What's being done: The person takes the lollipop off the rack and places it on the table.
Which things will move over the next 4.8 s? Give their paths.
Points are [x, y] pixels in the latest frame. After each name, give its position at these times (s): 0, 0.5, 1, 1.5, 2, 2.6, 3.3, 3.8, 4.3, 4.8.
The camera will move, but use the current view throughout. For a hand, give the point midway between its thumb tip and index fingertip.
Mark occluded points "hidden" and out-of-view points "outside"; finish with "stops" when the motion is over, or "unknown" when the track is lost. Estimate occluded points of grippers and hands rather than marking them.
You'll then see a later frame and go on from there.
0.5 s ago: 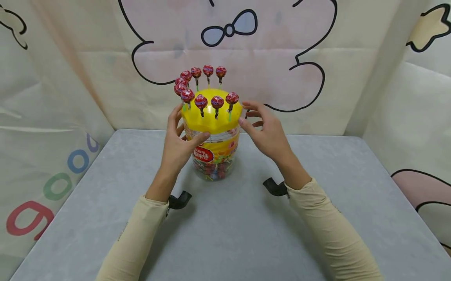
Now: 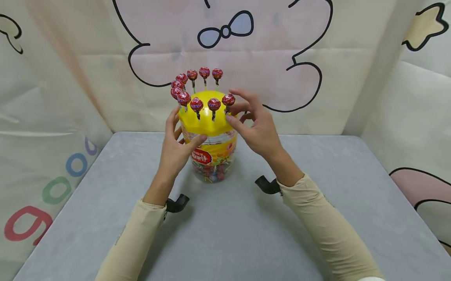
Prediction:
red lollipop with green stick: [228, 105] [228, 105] [227, 106] [231, 102] [248, 112] [258, 130] [255, 148] [252, 155] [252, 158] [252, 160]
right hand: [232, 103] [230, 105] [229, 106] [234, 99] [250, 110] [259, 129] [257, 147] [254, 153] [254, 157] [255, 159]

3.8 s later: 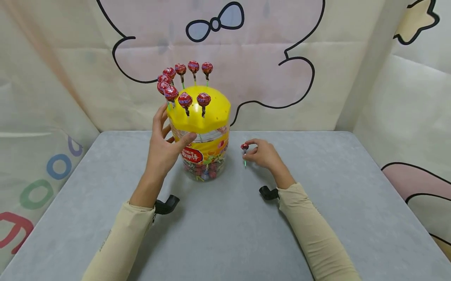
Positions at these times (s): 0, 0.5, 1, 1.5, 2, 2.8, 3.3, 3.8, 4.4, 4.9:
right hand: [247, 151] [247, 154] [248, 156] [249, 155] [250, 156] [236, 124] [228, 120] [225, 117] [230, 118] [225, 106]

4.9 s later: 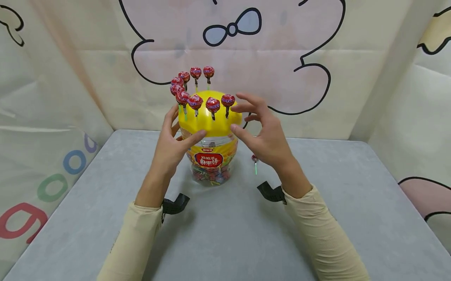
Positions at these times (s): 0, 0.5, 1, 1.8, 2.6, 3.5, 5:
red lollipop with yellow stick: [228, 105] [228, 106] [229, 105] [253, 113] [262, 139] [268, 157] [268, 162]
right hand: [238, 110] [231, 108] [233, 105] [256, 113] [263, 139] [270, 157] [268, 162]

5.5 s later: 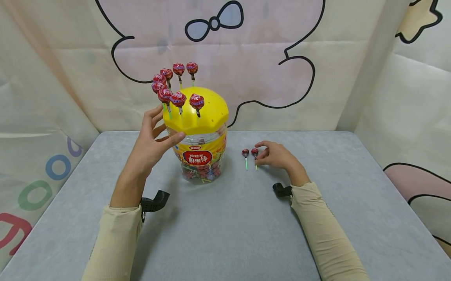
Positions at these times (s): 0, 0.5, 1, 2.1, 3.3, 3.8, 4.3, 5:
red lollipop with yellow stick: [197, 106] [197, 106] [197, 106] [197, 106] [197, 106] [214, 97] [216, 98] [227, 89]
right hand: [259, 155] [253, 142] [231, 139] [231, 130] [234, 112] [220, 102] [222, 100] [232, 91]

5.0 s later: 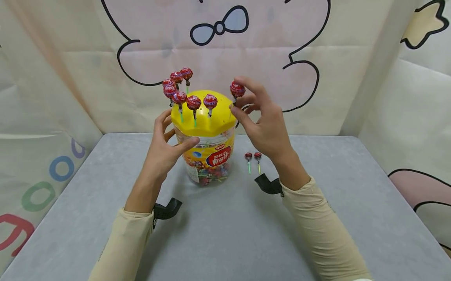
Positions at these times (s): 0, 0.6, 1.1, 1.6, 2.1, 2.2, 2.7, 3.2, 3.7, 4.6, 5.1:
red lollipop with yellow stick: [236, 96] [253, 128] [254, 135] [257, 138] [262, 139] [264, 140] [268, 144] [270, 148] [271, 152] [270, 159] [270, 160]
right hand: [237, 96] [253, 127] [255, 132] [256, 136] [263, 137] [264, 138] [267, 142] [270, 146] [272, 150] [272, 157] [271, 159]

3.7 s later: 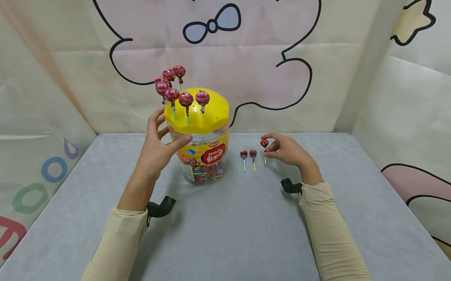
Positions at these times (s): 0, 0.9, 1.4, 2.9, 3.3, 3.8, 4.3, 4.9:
red lollipop with yellow stick: [265, 148] [264, 155] [264, 157] [262, 157] [263, 160] [263, 160] hidden hidden
right hand: [267, 147] [267, 154] [266, 156] [265, 156] [266, 154] [242, 129] [228, 128] [224, 121]

